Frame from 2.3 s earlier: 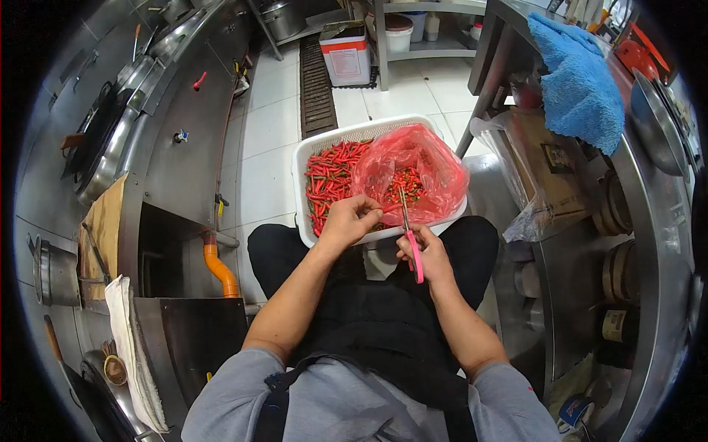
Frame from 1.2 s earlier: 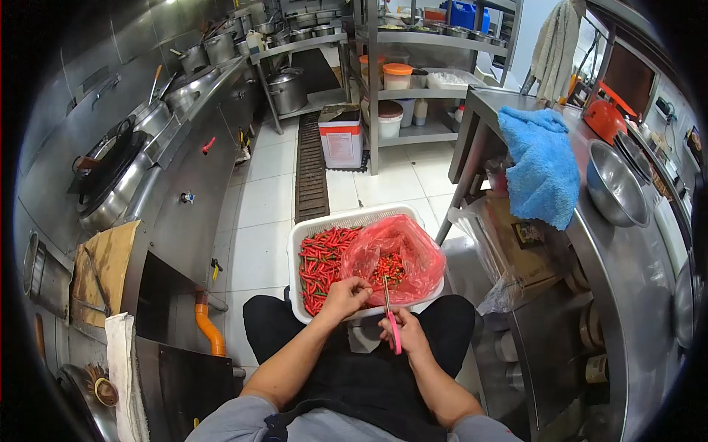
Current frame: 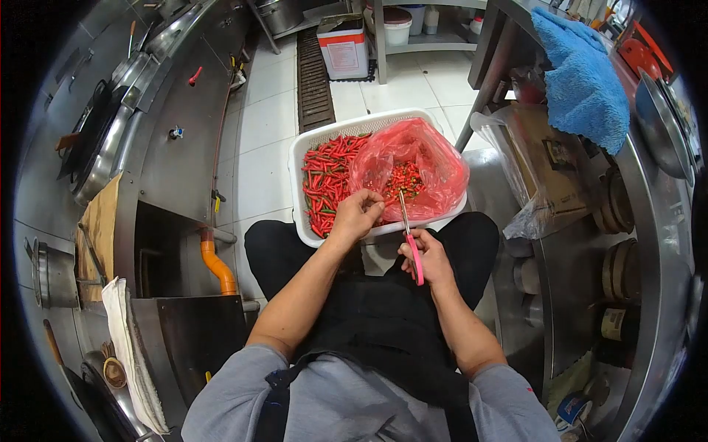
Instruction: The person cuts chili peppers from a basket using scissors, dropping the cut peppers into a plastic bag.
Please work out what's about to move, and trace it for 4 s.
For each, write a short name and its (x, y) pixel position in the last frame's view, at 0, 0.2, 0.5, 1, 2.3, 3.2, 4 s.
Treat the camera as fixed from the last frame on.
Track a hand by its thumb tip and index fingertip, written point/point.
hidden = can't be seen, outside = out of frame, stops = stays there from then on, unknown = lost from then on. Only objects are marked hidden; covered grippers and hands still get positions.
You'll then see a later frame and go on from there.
pink-handled scissors: (410, 240) (409, 236) (408, 236) (410, 238) (439, 238) (442, 243) (440, 244)
left hand: (382, 205)/(381, 202) (391, 212)/(390, 210) (388, 209)/(387, 208) (384, 204)/(384, 201) (405, 249)/(427, 232) (307, 193)/(310, 179) (322, 175)/(317, 172)
right hand: (400, 246)/(405, 236) (397, 243)/(401, 231) (395, 243)/(400, 232) (402, 245)/(405, 237) (429, 252)/(436, 238) stops

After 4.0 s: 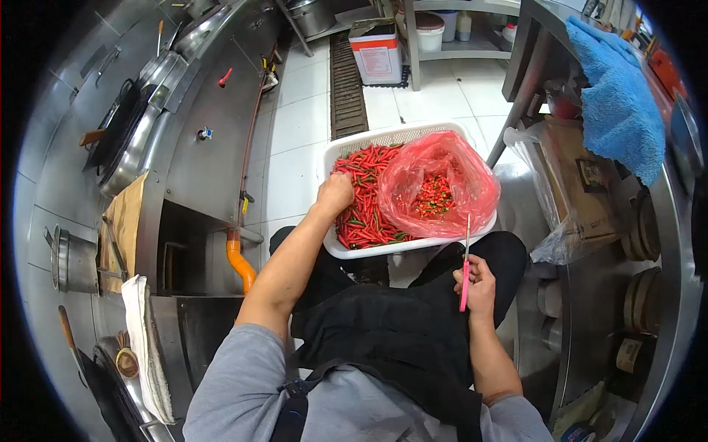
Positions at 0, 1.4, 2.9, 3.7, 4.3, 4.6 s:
pink-handled scissors: (466, 264) (438, 248) (436, 250) (434, 248) (464, 263) (458, 260)
left hand: (350, 184)/(346, 181) (415, 212)/(413, 214) (420, 220)/(421, 219) (421, 220)/(420, 218) (339, 176)/(340, 166) (340, 200)/(340, 197)
right hand: (455, 272)/(464, 257) (429, 254)/(429, 248) (426, 255)/(429, 247) (423, 255)/(428, 247) (454, 272)/(461, 257) (446, 271)/(456, 255)

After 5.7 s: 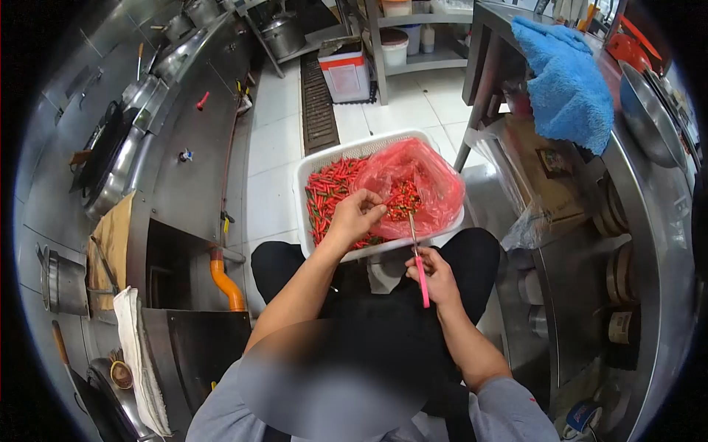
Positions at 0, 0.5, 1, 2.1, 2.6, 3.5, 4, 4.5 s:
pink-handled scissors: (418, 260) (407, 243) (405, 252) (405, 250) (406, 249) (404, 248) (420, 244) (455, 247)
red chili pepper: (389, 209) (391, 221) (389, 221) (391, 225) (393, 223) (392, 222) hidden hidden
left hand: (384, 208)/(379, 204) (386, 224)/(383, 221) (384, 222)/(382, 220) (387, 228)/(388, 225) (390, 224)/(390, 222) (391, 224)/(390, 223) (387, 202)/(387, 196) (375, 160)/(377, 148)
right hand: (408, 271)/(414, 250) (397, 252)/(402, 239) (393, 260)/(400, 247) (395, 258)/(401, 250) (393, 257)/(400, 243) (392, 255)/(397, 244) (409, 251)/(415, 240) (443, 257)/(453, 241)

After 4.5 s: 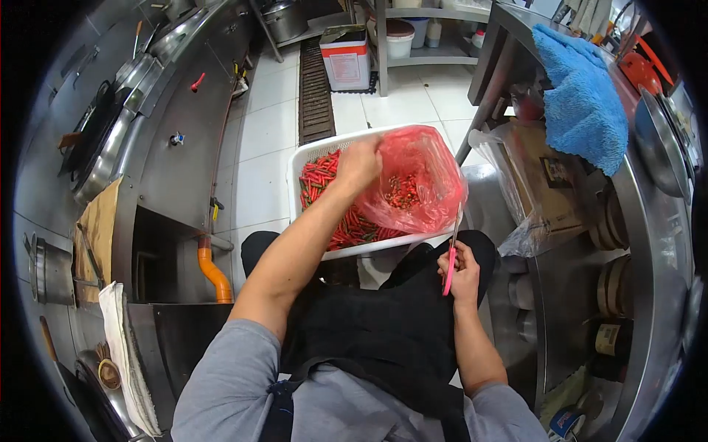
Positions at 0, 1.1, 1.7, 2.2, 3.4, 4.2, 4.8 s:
pink-handled scissors: (452, 250) (445, 250) (441, 251) (439, 257) (409, 225) (396, 231) (396, 234)
green chili pepper: hidden hidden hidden hidden (337, 161) (380, 202) (382, 204)
left hand: (376, 155)/(378, 142) (298, 166)/(300, 157) (318, 181)/(317, 180) (317, 189)/(319, 185) (333, 161)/(336, 156) (372, 200)/(373, 200) (375, 202)/(376, 202)
right hand: (439, 260)/(451, 243) (430, 262)/(443, 243) (429, 260)/(443, 242) (425, 262)/(442, 244) (394, 230)/(407, 214) (382, 235)/(392, 227) (384, 238)/(393, 228)

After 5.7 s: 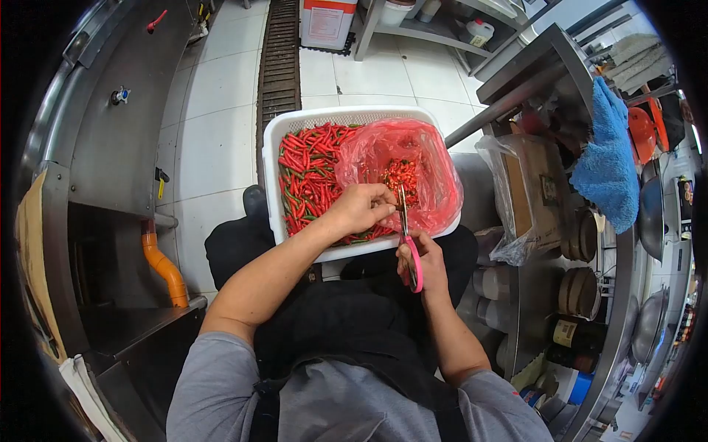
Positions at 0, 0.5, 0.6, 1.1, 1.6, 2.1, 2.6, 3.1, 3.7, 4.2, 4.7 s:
pink-handled scissors: (408, 241) (407, 245) (407, 241) (408, 249) (405, 243) (410, 244) (517, 269) (395, 186) (406, 205) stops
flat teal box: hidden hidden hidden hidden hidden hidden hidden hidden (486, 415) (481, 412) (480, 380)
left hand: (393, 209)/(391, 206) (393, 210)/(392, 206) (394, 209)/(392, 206) (390, 212)/(388, 210) (394, 211)/(393, 207) (387, 200)/(390, 193) (373, 175)/(375, 163) (343, 157)/(344, 147) (429, 157)/(426, 142) (488, 205)/(487, 195) (480, 225)/(478, 217)
right hand: (398, 247)/(401, 236) (398, 252)/(402, 239) (398, 247)/(402, 236) (399, 256)/(402, 248) (395, 252)/(400, 238) (401, 249)/(405, 242) (524, 285)/(536, 275) (417, 212)/(424, 192) (457, 379)/(454, 381) (477, 396)/(474, 394) (478, 361)/(474, 360)

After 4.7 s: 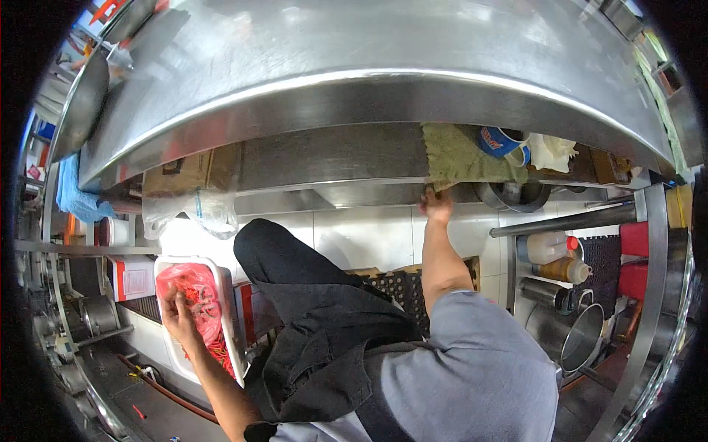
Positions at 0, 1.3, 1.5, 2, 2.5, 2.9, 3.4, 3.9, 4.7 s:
flat teal box: (456, 192) (427, 190) stops
left hand: (178, 293)/(176, 289) (189, 273)/(186, 267) (193, 276)/(191, 270) (207, 295)/(205, 291) (205, 280)/(202, 275) (202, 273)/(200, 266) (205, 280)/(202, 272) (248, 283)/(251, 269) unknown
right hand: (429, 187)/(430, 190) (500, 193)/(498, 179) (484, 200)/(483, 187) (485, 202)/(487, 190) (476, 160)/(479, 154) (480, 165)/(484, 160) (496, 182)/(503, 176) (336, 280)/(339, 267) unknown

